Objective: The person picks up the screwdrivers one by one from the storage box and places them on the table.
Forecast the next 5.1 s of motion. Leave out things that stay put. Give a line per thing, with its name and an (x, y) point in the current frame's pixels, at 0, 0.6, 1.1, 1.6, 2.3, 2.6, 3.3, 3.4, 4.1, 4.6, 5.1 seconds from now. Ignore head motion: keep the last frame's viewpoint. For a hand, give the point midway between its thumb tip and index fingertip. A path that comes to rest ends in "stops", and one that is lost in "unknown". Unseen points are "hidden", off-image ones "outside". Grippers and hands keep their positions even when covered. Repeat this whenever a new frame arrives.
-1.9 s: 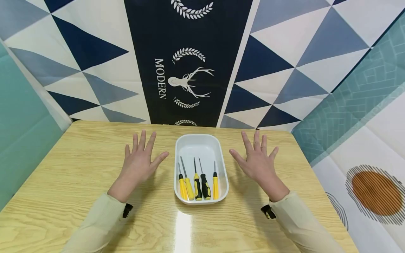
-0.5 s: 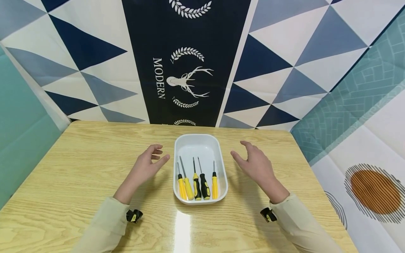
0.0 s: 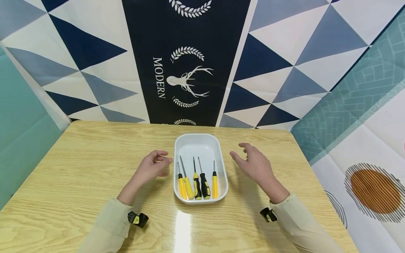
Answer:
left hand: (176, 156) (180, 161) (182, 162) stops
right hand: (242, 149) (239, 152) (232, 155) (218, 158) (202, 168) (199, 171) (198, 174) (199, 173) (199, 174) (201, 175) (203, 175)

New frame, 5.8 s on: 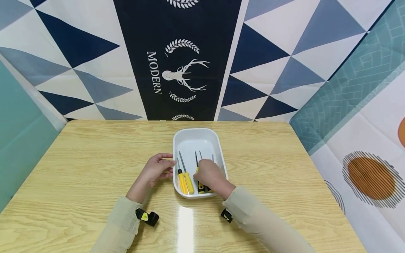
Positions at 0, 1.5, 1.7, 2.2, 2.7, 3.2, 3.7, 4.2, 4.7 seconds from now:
black-handled screwdriver with yellow neck: (199, 174) (195, 168) (196, 168) (195, 167) (195, 167) (198, 164) (202, 161) (205, 159) (209, 158)
right hand: (205, 177) (201, 166) (201, 167) (199, 167) (199, 167) (202, 164) (206, 161) (210, 159) (213, 158)

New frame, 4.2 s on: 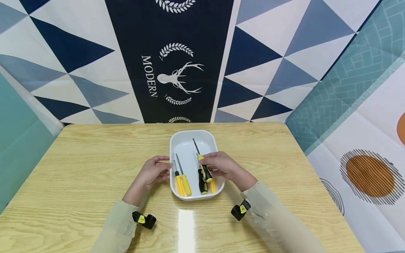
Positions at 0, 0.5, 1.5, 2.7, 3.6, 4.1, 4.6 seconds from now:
black-handled screwdriver with yellow neck: (202, 161) (205, 159) (215, 155) (229, 156) (233, 162) (235, 164) (236, 165)
right hand: (206, 161) (209, 159) (220, 155) (235, 154) (239, 160) (240, 162) (241, 163)

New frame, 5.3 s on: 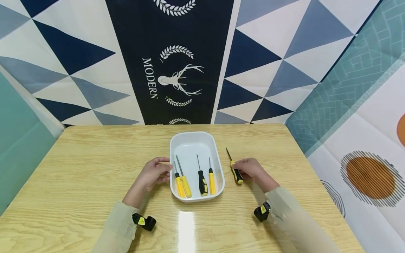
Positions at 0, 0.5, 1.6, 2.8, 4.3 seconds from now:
right hand: (239, 166) (239, 167) (240, 164) (239, 155) (206, 163)

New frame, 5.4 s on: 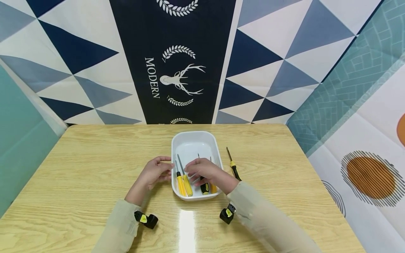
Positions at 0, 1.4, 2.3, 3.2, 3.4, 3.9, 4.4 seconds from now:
right hand: (191, 169) (188, 171) (188, 177) (194, 182) (192, 180) (193, 177) (194, 174)

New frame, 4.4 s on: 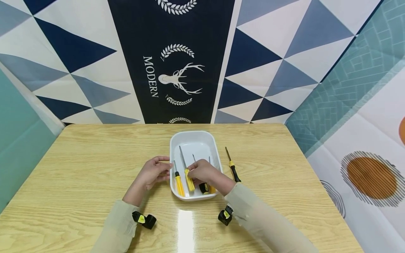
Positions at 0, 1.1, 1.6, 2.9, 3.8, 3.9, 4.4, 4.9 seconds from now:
long screwdriver with all-yellow handle: (187, 169) (196, 160) (202, 157) (216, 152) (222, 152) (223, 152) (227, 152) (234, 154)
right hand: (193, 174) (203, 164) (209, 161) (223, 156) (229, 155) (230, 155) (235, 155) (241, 158)

